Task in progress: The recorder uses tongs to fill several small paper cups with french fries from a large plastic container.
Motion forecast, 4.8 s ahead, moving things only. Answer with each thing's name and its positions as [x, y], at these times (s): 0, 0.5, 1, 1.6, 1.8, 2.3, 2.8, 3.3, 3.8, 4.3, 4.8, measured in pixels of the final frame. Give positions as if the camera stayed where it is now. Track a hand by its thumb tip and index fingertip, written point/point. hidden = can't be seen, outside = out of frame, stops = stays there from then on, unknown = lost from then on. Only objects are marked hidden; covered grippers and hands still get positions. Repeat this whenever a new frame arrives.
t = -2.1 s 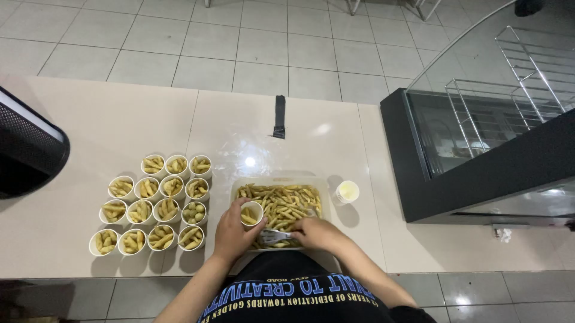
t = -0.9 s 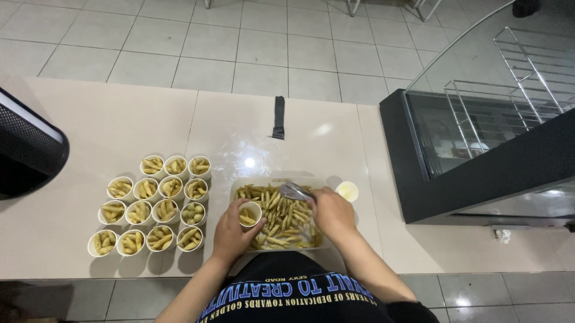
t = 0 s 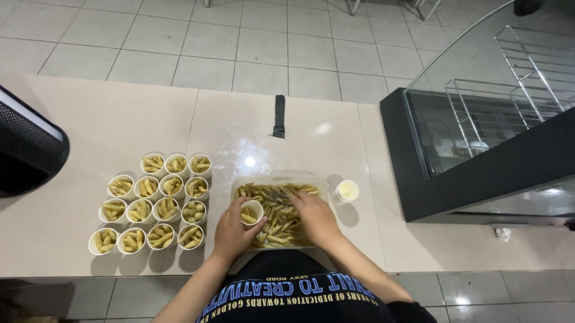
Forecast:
metal tongs: [289, 201] [316, 194] [311, 200] [296, 198] [298, 208] [297, 200] [289, 203] [301, 219] [300, 233] [282, 231] [291, 200]
right hand: [304, 213]/[293, 196] [328, 205]/[323, 199] [327, 209]/[316, 198] [315, 213]/[306, 196] [313, 220]/[303, 205] [313, 210]/[305, 199] [306, 213]/[298, 200] [313, 225]/[311, 220] [307, 233]/[313, 232] [286, 233]/[285, 228] [300, 205]/[301, 200]

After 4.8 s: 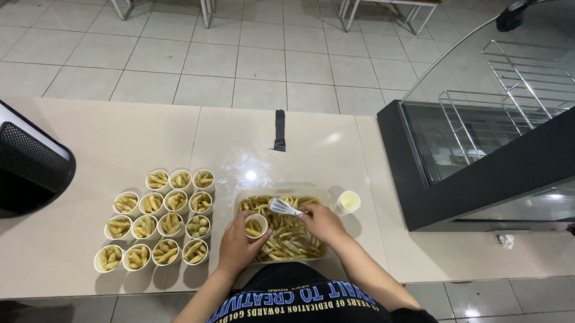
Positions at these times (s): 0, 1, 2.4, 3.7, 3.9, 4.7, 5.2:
metal tongs: [291, 210] [294, 212] [321, 204] [308, 208] [301, 205] [301, 224] [315, 240]
right hand: [300, 215]/[301, 210] [307, 232]/[297, 209] [328, 217]/[319, 203] [322, 220]/[314, 207] [318, 215]/[309, 203] [314, 234]/[313, 231] [322, 240]/[331, 240]

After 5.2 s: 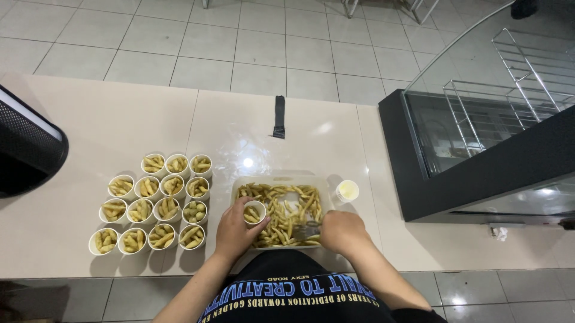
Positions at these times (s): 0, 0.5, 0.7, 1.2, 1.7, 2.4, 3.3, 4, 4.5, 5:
metal tongs: [314, 230] [282, 231] [280, 231] [280, 213] [311, 191] [313, 197] [294, 204] [313, 188] [295, 196] [298, 198]
right hand: [322, 230]/[331, 230] [288, 231]/[288, 226] [284, 232]/[283, 227] [289, 216]/[287, 214] [316, 198]/[321, 199] [325, 207]/[319, 200] [310, 212]/[301, 203] [328, 203]/[320, 190] [306, 208]/[299, 192] [312, 206]/[304, 194]

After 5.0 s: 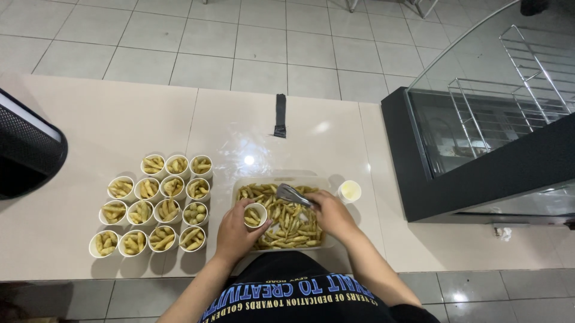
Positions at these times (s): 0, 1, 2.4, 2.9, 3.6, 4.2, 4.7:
metal tongs: [299, 198] [293, 229] [283, 212] [309, 194] [321, 196] [315, 216] [316, 221]
right hand: [314, 206]/[306, 195] [304, 232]/[301, 229] [291, 216]/[290, 215] [314, 201]/[320, 200] [334, 204]/[329, 201] [328, 218]/[318, 214] [332, 221]/[328, 220]

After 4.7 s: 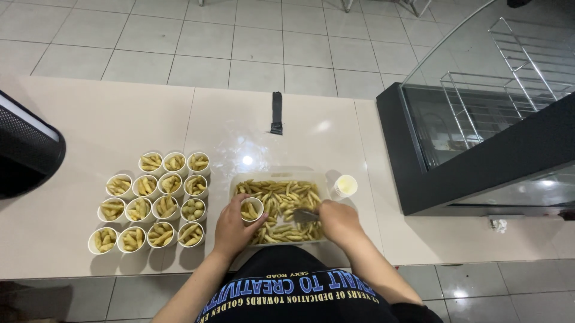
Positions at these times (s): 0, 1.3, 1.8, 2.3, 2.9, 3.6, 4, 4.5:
metal tongs: [313, 216] [303, 191] [276, 199] [300, 192] [319, 206] [277, 233] [279, 219] [299, 192]
right hand: [328, 216]/[324, 214] [311, 196]/[310, 191] [292, 207]/[287, 196] [310, 201]/[311, 193] [335, 215]/[335, 211] [281, 234]/[281, 227] [284, 221]/[281, 218] [305, 199]/[307, 191]

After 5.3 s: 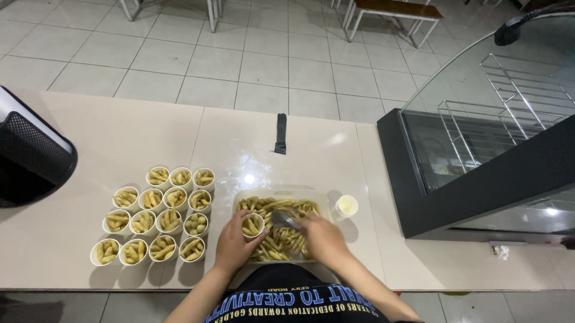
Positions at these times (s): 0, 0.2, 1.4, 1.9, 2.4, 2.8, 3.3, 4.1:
metal tongs: [292, 223] [280, 233] [297, 236] [292, 211] [295, 218] [286, 214] [290, 214] [316, 235]
right hand: [307, 233]/[296, 222] [294, 243]/[281, 232] [314, 238]/[298, 234] [307, 219]/[299, 208] [312, 226]/[301, 215] [301, 223]/[293, 212] [304, 222]/[298, 212] [329, 241]/[330, 238]

